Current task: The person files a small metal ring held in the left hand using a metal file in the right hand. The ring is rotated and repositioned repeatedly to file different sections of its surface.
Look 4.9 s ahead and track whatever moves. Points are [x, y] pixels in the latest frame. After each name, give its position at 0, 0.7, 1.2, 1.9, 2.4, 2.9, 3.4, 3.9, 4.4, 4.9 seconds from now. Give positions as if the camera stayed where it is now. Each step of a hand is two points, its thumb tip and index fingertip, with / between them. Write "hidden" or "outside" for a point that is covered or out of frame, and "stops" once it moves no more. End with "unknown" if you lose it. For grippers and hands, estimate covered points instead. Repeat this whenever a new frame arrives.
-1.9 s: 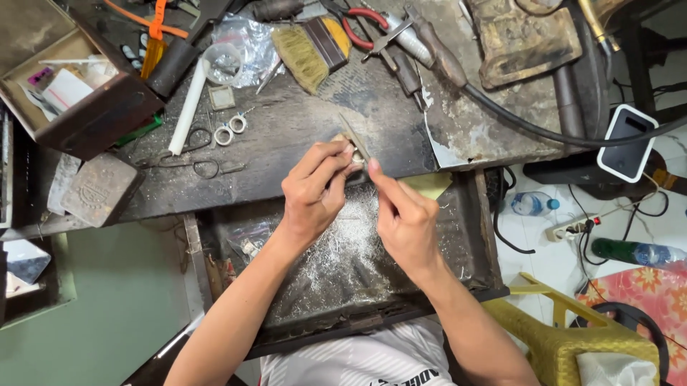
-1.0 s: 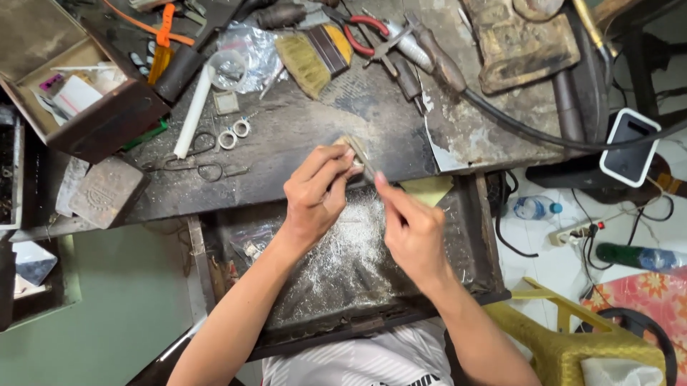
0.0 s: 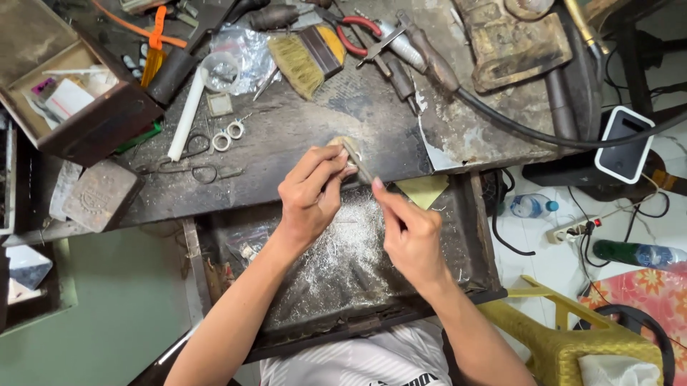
metal hand file: [360, 162] [358, 164] [349, 141] [345, 137] [362, 165] [346, 139] [358, 158] [346, 133] [357, 156] [357, 155]
right hand: [384, 202]/[368, 192] [385, 203]/[368, 193] [378, 185]/[361, 176] [376, 183]/[359, 175] [390, 205]/[372, 196] [377, 183]/[360, 174] [385, 199]/[366, 191] [375, 178]/[357, 168] [380, 197]/[363, 190] [382, 193]/[365, 187]

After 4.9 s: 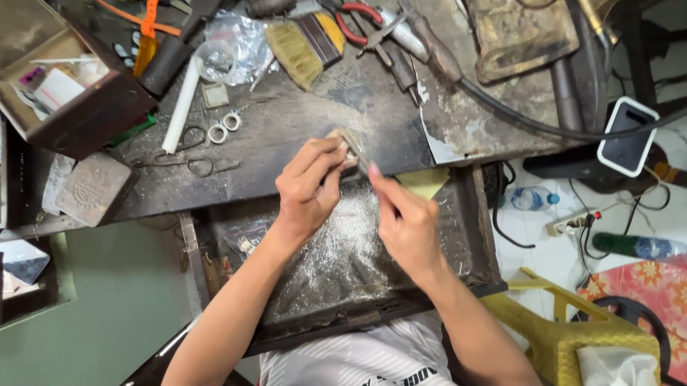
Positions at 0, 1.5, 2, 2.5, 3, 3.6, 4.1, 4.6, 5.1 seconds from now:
metal hand file: [356, 149] [343, 125] [359, 158] [353, 140] [355, 144] [346, 127] [359, 155] [348, 127] [360, 155]
right hand: [382, 188]/[364, 181] [373, 172]/[355, 164] [383, 198]/[367, 190] [381, 184]/[365, 174] [381, 186]/[364, 179] [377, 172]/[359, 165] [384, 199]/[369, 190] [380, 173]/[362, 164] [384, 198]/[368, 187]

